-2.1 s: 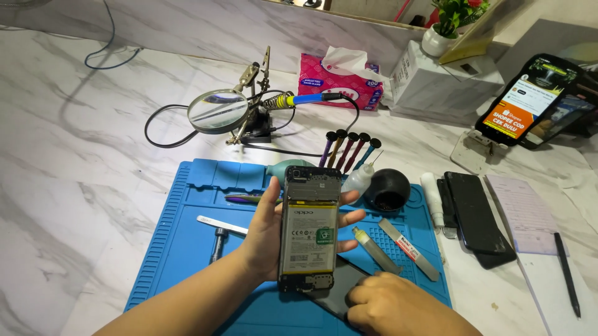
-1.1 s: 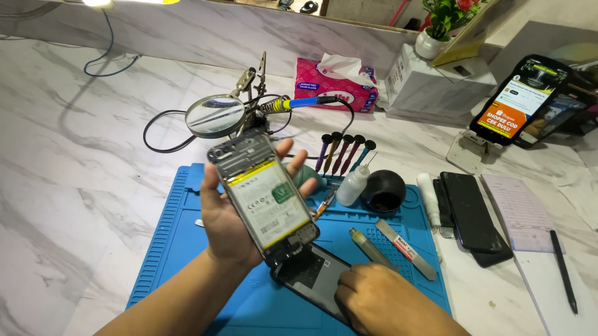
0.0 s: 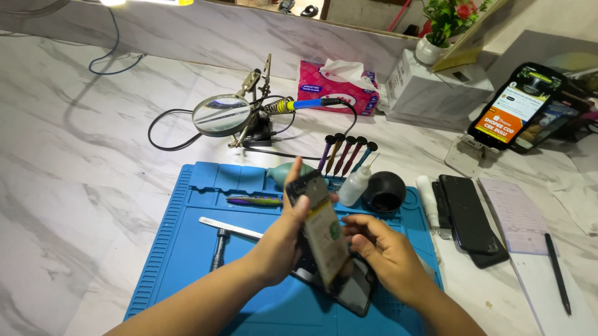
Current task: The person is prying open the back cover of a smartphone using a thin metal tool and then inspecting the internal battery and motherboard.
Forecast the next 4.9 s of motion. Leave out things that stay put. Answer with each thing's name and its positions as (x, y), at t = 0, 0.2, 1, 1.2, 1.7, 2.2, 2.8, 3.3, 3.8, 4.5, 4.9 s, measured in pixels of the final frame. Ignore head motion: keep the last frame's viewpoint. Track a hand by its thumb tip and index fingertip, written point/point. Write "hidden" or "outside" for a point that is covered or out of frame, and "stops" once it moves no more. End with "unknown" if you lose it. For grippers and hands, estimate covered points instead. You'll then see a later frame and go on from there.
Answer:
opened smartphone with exposed battery: (320, 231) (345, 244) (340, 280) (343, 281) (343, 281) (343, 281) (343, 281) (342, 292) stops
dark metal precision screwdriver: (220, 248) (220, 248) (237, 259) (242, 261) (372, 246) (372, 227) (391, 224) (352, 242) (353, 243) (355, 251) (362, 249)
long silver tweezers: (240, 231) (240, 231) (240, 231) (240, 231) (240, 231) (264, 224) (202, 221) stops
left hand: (303, 198)/(299, 158) (311, 200)/(316, 159) (230, 227)/(238, 213) (242, 228)/(244, 218) (320, 272)/(313, 222) (250, 219)/(243, 221) (315, 302)/(343, 225) (309, 284)/(343, 217) (317, 281)/(331, 244) stops
right hand: (355, 236)/(342, 220) (359, 244)/(347, 224) (353, 274)/(361, 261) (349, 265)/(348, 246) (354, 256)/(356, 248) (361, 231)/(360, 228) (373, 228)/(379, 207) (343, 260)/(368, 231) (342, 262)/(362, 234) (338, 266)/(358, 243) (335, 265)/(362, 243)

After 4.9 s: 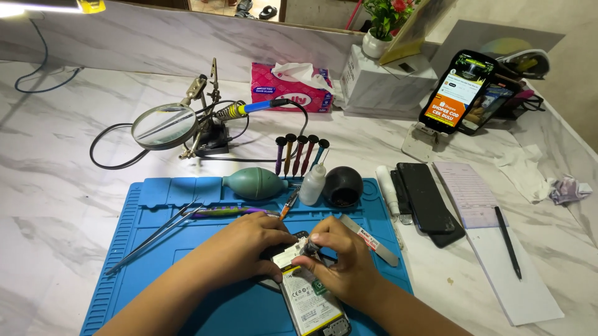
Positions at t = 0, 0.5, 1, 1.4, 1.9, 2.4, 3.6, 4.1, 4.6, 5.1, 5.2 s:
dark metal precision screwdriver: (311, 245) (307, 249) (304, 247) (299, 247) (305, 240) (303, 240) (303, 242) (310, 231) (328, 222) (322, 224) (322, 225)
left hand: (283, 281)/(296, 244) (283, 284)/(295, 245) (282, 282)/(296, 244) (279, 281)/(290, 245) (282, 280)/(288, 249) (286, 269)/(295, 242) (288, 255)/(294, 245) (295, 257)/(297, 245) (294, 253)/(291, 247) (289, 256)/(287, 248) (289, 255)/(287, 248)
right hand: (295, 264)/(315, 239) (294, 264)/(309, 242) (292, 273)/(308, 242) (291, 275)/(301, 240) (307, 253)/(309, 225) (299, 253)/(307, 226) (296, 259)/(307, 223) (305, 247)/(318, 214) (320, 236)/(335, 202) (312, 243)/(325, 208) (312, 244)/(326, 209)

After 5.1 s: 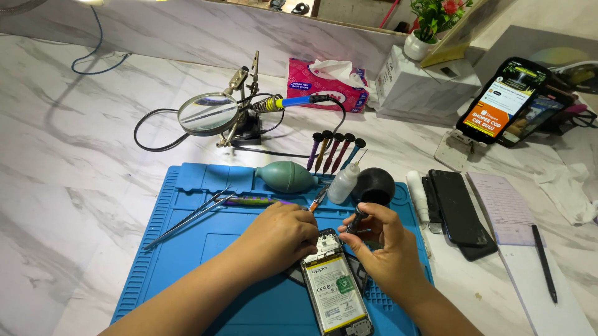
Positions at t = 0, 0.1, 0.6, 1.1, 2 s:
dark metal precision screwdriver: (354, 223) (354, 224) (355, 225) (348, 235) (362, 243)
right hand: (342, 241)/(359, 207) (342, 242)/(361, 208) (336, 248)/(365, 213) (331, 255)/(355, 222) (357, 253)/(376, 234)

